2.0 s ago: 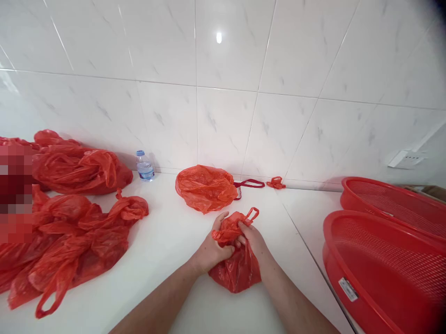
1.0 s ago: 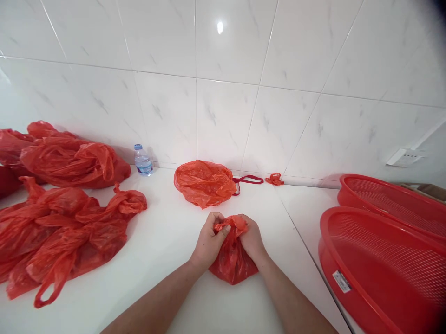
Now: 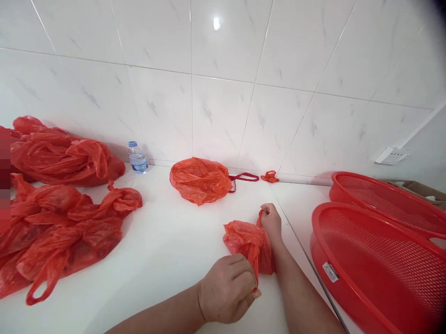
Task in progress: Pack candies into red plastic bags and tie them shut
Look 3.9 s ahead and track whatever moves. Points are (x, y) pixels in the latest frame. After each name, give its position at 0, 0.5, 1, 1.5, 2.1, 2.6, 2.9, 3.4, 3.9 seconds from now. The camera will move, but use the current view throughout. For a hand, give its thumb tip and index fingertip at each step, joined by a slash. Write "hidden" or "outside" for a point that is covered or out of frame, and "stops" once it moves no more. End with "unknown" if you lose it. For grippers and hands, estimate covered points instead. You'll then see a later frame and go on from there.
red plastic bag: (249, 247) (248, 264) (107, 194) (105, 210) (100, 213) stops
red plastic bag: hidden hidden hidden hidden (201, 179) (204, 160) (225, 212) (229, 224) (221, 232)
left hand: (257, 292)/(256, 299) (245, 261)/(246, 240) (102, 191)/(93, 167) (119, 222)/(103, 204) (208, 193)/(204, 192) (204, 180)/(201, 166) (216, 229)/(225, 219) (213, 230)/(222, 222) (216, 239)/(227, 231)
right hand: (263, 213)/(260, 209) (237, 218)/(236, 223) (238, 218)/(235, 220) (238, 218)/(235, 221) (239, 217)/(236, 220) (240, 217)/(237, 221) (246, 210)/(243, 221) (241, 218)/(241, 221) (232, 230)/(231, 235)

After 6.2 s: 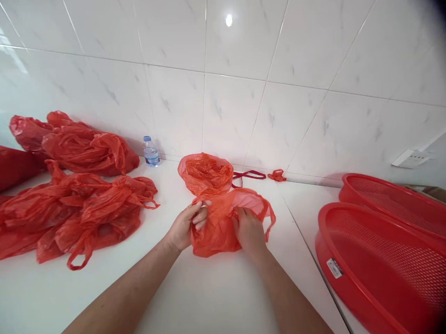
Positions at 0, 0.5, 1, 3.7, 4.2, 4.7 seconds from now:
red plastic bag: (226, 223) (225, 228) (224, 233) (229, 238) (225, 238) (223, 238)
left hand: (203, 202)/(209, 206) (216, 219)/(228, 212) (201, 241)/(215, 220) (214, 255)/(217, 218) (213, 253)/(217, 218) (213, 250)/(217, 217)

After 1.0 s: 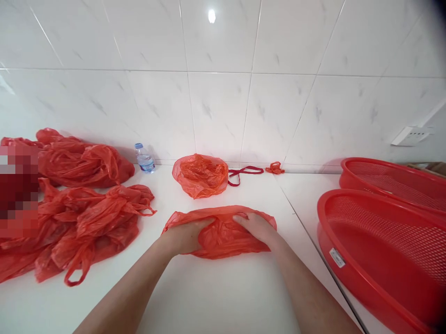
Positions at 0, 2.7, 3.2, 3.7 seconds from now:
left hand: (199, 243)/(213, 221) (214, 256)/(215, 218) (213, 255)/(214, 218) (213, 252)/(215, 217)

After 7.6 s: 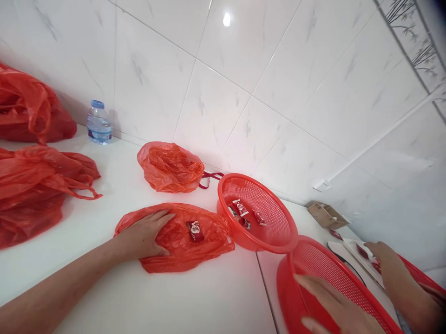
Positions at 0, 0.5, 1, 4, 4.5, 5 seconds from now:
red plastic bag: (177, 238) (175, 237) (176, 239) hidden (184, 229) (175, 231)
red plastic basket: (331, 292) (313, 236) (305, 211) (316, 222) stops
handful of wrapped candies: (243, 213) (243, 213) (243, 213) hidden (279, 228) (192, 227)

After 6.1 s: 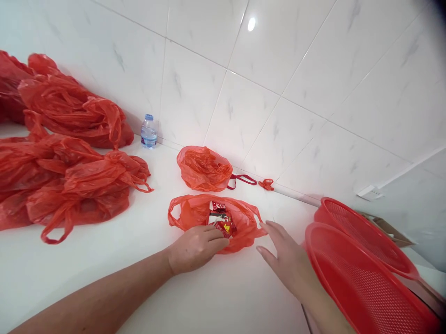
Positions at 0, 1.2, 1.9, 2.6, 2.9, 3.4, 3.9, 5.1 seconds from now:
red plastic bag: (217, 223) (235, 221) (238, 228) (229, 221) (229, 235) (231, 248) stops
left hand: (217, 243)/(226, 245) (188, 187)/(183, 167) (214, 209)/(213, 207) (209, 212)/(209, 191) (209, 206)/(211, 207) (215, 209)/(217, 213) (232, 225)/(237, 220) (222, 221)/(226, 223)
right hand: (263, 243)/(262, 222) (294, 214)/(280, 201) (298, 214)/(285, 208) (268, 217)/(263, 199) (268, 214)/(265, 214) (265, 215)/(249, 224) (233, 226)/(229, 223) (238, 229)/(237, 217)

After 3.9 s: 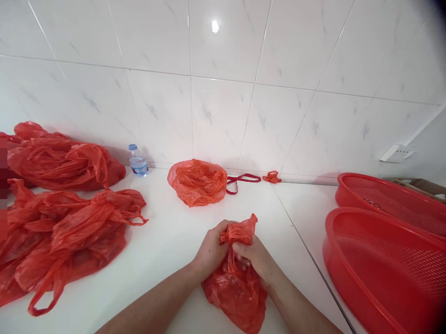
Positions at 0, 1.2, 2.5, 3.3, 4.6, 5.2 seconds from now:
red plastic bag: (236, 278) (237, 273) (265, 264) (260, 278) (106, 232) (108, 221)
left hand: (235, 241)/(239, 234) (224, 238)/(229, 240) (258, 309)/(261, 312) (244, 277)/(253, 256) (154, 222)/(152, 214) (195, 182)/(196, 178)
right hand: (233, 244)/(231, 240) (243, 243)/(241, 229) (284, 222)/(277, 215) (243, 234)/(240, 227) (243, 235)/(238, 233) (247, 230)/(242, 230)

